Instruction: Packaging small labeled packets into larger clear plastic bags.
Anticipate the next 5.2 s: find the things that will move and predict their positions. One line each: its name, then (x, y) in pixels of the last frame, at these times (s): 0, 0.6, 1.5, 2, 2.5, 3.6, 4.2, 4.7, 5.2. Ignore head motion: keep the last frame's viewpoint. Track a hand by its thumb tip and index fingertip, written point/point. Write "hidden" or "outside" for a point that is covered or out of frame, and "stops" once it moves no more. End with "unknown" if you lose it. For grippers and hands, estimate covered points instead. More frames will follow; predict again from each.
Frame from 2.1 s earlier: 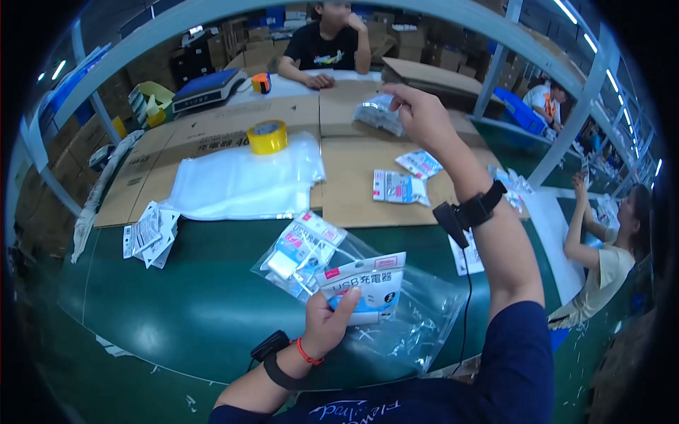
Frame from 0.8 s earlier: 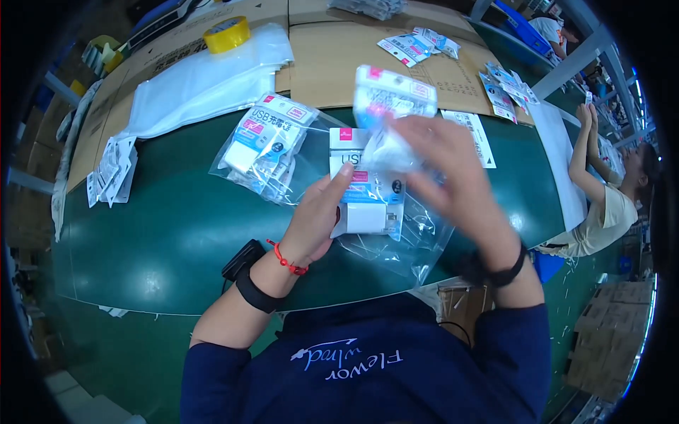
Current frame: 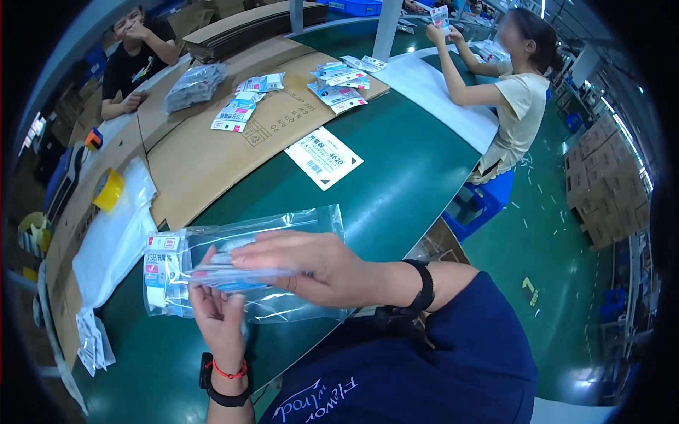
stack of USB charger packets: (239, 276) (233, 297) (235, 305) (235, 300) (233, 290) (219, 289) (300, 261) (385, 220) (364, 265)
pile of USB charger packets: (339, 85) (339, 85) (271, 100) (243, 113) stops
left hand: (237, 298)/(217, 260) (203, 299)/(203, 259) (210, 317)/(198, 274) (212, 310)/(207, 270) (211, 301)/(202, 257) (191, 289)/(185, 251) (239, 298)/(223, 269) (313, 283)/(305, 284) (313, 292)/(306, 294)
right hand: (269, 291)/(245, 267) (285, 142)/(264, 111) (281, 88)/(291, 84) (321, 116)/(308, 104) (300, 127)/(275, 112) (277, 317)/(235, 304) (317, 256)/(300, 235) (394, 204)/(380, 194) (355, 258)/(343, 250)

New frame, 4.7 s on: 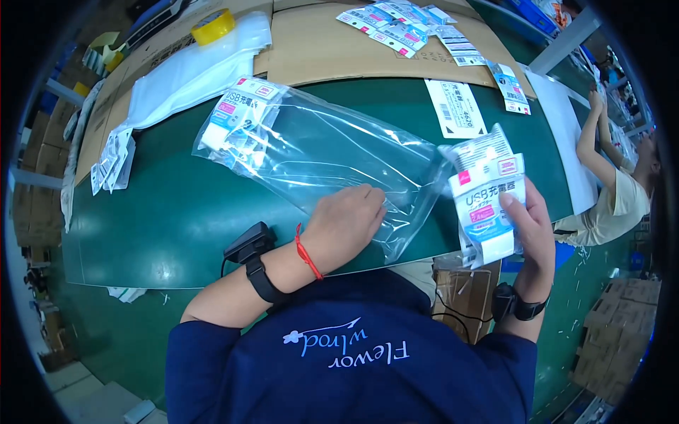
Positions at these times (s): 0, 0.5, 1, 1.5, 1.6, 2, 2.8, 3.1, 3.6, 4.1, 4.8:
stack of USB charger packets: (486, 201) (442, 227) (444, 240) (434, 231) (426, 213) (405, 207) (401, 210) (383, 202) (326, 178) (290, 155) (292, 140)
left hand: (384, 212)/(377, 208) (387, 220)/(381, 218) (384, 225)/(376, 223) (380, 230)/(374, 230) (380, 233)/(376, 232) (382, 236)/(378, 234) (407, 278)/(408, 261) (412, 266)/(418, 277) (421, 265)/(425, 282) (420, 281)/(420, 294) (342, 212)/(343, 165)
right hand: (506, 194)/(494, 177) (440, 215)/(428, 201) (453, 225)/(441, 206) (436, 221)/(426, 208) (435, 203)/(427, 193) (416, 203)/(412, 193) (424, 203)/(418, 196) (401, 189)/(393, 191) (370, 175)/(365, 165) (307, 177)/(314, 161) (448, 230)/(437, 227)

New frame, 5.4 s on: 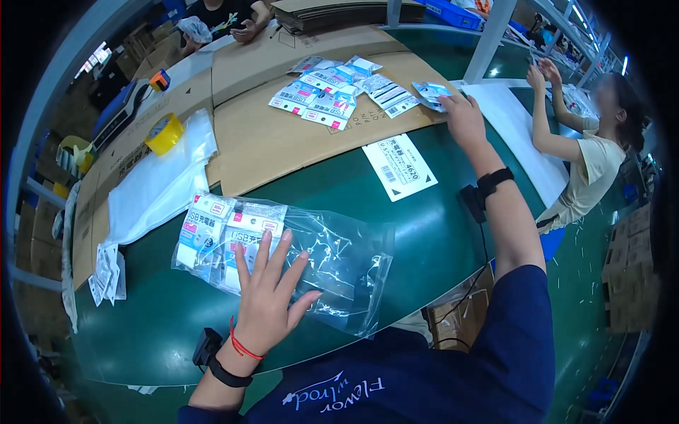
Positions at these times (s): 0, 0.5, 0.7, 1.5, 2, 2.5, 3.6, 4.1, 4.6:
large clear plastic bag: (284, 258) (272, 268) (272, 268) (272, 268) (272, 268) (272, 268) (282, 268) (263, 266) (255, 270)
stack of USB charger packets: (253, 244) (246, 260) (246, 260) (246, 260) (246, 260) (246, 260) (246, 260) (246, 260) (234, 276)
stack of USB charger packets: (435, 96) (350, 186) (260, 201) (289, 258) (346, 273) (350, 287) (392, 284) (318, 262) (301, 259)
left hand: (313, 295)/(302, 253) (375, 253)/(321, 189) (302, 239)/(269, 194) (272, 291)/(259, 251) (336, 300)/(320, 265) (332, 284)/(323, 264) (352, 294)/(345, 292) (364, 316)/(363, 308) (370, 331)/(370, 320)
right hand: (450, 112)/(444, 89) (364, 171)/(365, 158) (334, 261)/(307, 211) (423, 206)/(417, 169) (358, 264)/(363, 204) (360, 270)/(357, 228) (376, 274)/(363, 260) (314, 251)/(306, 232) (321, 259)/(319, 260)

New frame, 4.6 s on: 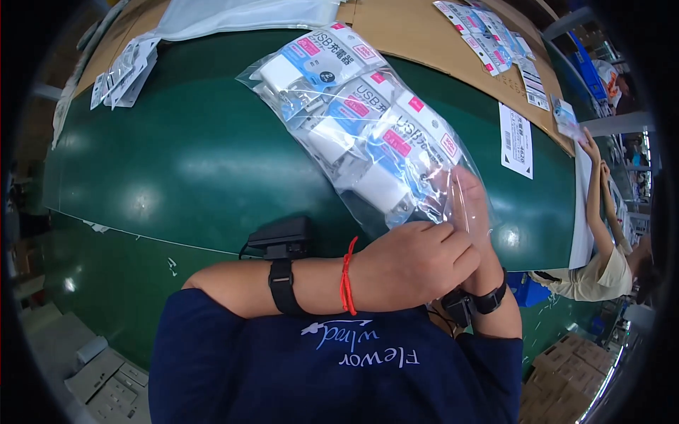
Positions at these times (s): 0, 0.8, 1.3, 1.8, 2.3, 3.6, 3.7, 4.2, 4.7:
large clear plastic bag: (366, 132) (386, 152) (395, 166) (397, 159) (394, 162) (415, 165) (415, 165) (415, 165) (451, 192)
stack of USB charger packets: (403, 154) (391, 114) (373, 124) stops
white barcode label card: (516, 140) (516, 140) (519, 143) (511, 143) (509, 140) (477, 173) (506, 218) (461, 227) (452, 185)
left hand: (447, 271)/(456, 260) (389, 174)/(398, 119) (315, 88)/(321, 47) (311, 85)/(321, 55) (313, 87)/(320, 60) (376, 102)/(402, 85) (286, 55)/(322, 38) (253, 59)/(260, 44) (314, 85)/(316, 63)
right hand: (431, 168)/(418, 167) (490, 281)/(465, 260) (529, 175)/(531, 173) (515, 173)/(515, 159) (525, 169)/(523, 164) (508, 221)/(507, 219) (532, 249)/(533, 249) (492, 254)/(490, 254) (485, 223)/(478, 223)

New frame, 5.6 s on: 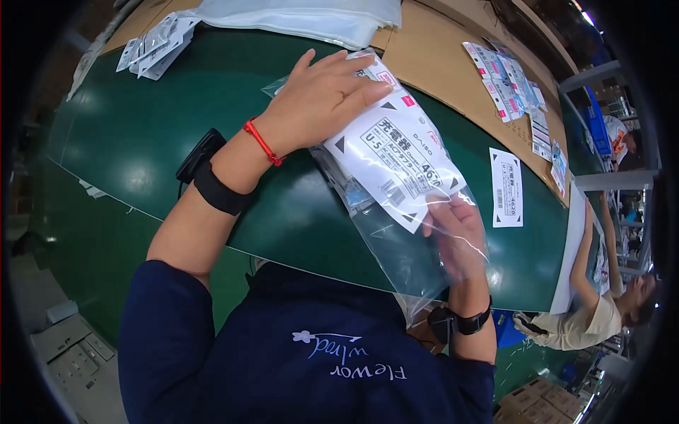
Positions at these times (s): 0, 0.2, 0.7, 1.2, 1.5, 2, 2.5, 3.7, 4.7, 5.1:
large clear plastic bag: (387, 175) (391, 171) (381, 155) (382, 153) (382, 157) (376, 149) (378, 160) (376, 182) (396, 195) (389, 193)
white barcode label card: (395, 157) (392, 147) (373, 123) (379, 121) (381, 119) (378, 112) (361, 103) (357, 108) (390, 121) (367, 106)
left hand: (375, 94)/(383, 85) (354, 57)/(367, 57) (312, 49)/(326, 64) (328, 66)/(335, 73) (326, 66)/(334, 69) (325, 59)/(332, 51) (379, 178)/(402, 124) (391, 286)/(388, 285) (381, 295)/(391, 281) (352, 262)/(360, 245)
right hand: (434, 198)/(424, 191) (429, 190)/(419, 178) (416, 172)/(417, 167) (415, 168)/(420, 169) (411, 176)/(406, 181) (408, 171)/(399, 180) (437, 229)/(426, 225) (400, 302)/(407, 297) (443, 303)/(445, 301) (489, 321)/(497, 321)

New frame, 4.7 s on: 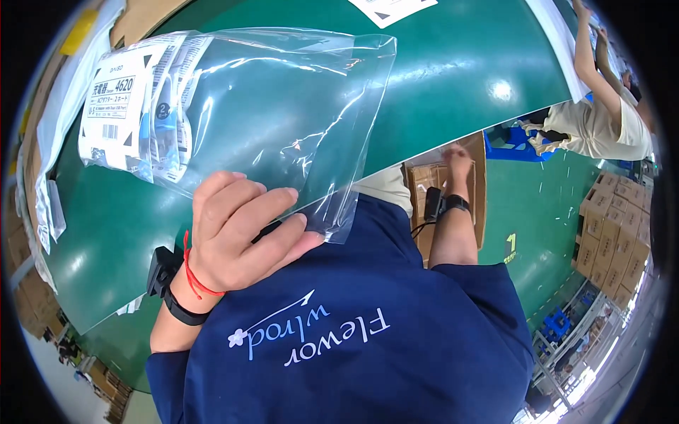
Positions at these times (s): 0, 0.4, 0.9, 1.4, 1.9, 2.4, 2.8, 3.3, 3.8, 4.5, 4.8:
large clear plastic bag: (239, 117) (225, 125) (198, 136) (180, 144) (168, 144) (176, 139) (169, 162) (172, 158) (165, 164) (113, 140) (115, 125)
white barcode label card: (119, 106) (106, 118) (117, 124) (121, 125) (120, 125) (128, 116) (121, 136) (130, 126) (122, 127) (104, 127) (108, 121)
left hand: (308, 233)/(293, 219) (252, 224)/(228, 212) (203, 197)/(192, 199) (177, 214)/(167, 214) (178, 210)/(157, 205) (183, 222)/(174, 215) (169, 229)/(147, 216) (183, 211)/(165, 194) (182, 225)/(161, 204) (84, 180)/(108, 161) (69, 155)/(81, 145)
right hand: (450, 146)/(451, 142) (508, 140)/(517, 136) outside (282, 81)/(261, 54) (243, 57)/(181, 70) (299, 85)/(273, 85) (259, 119)/(231, 82) (244, 139)/(181, 143) (238, 152)/(189, 152) (145, 63)/(161, 88) (130, 9)/(133, 21)

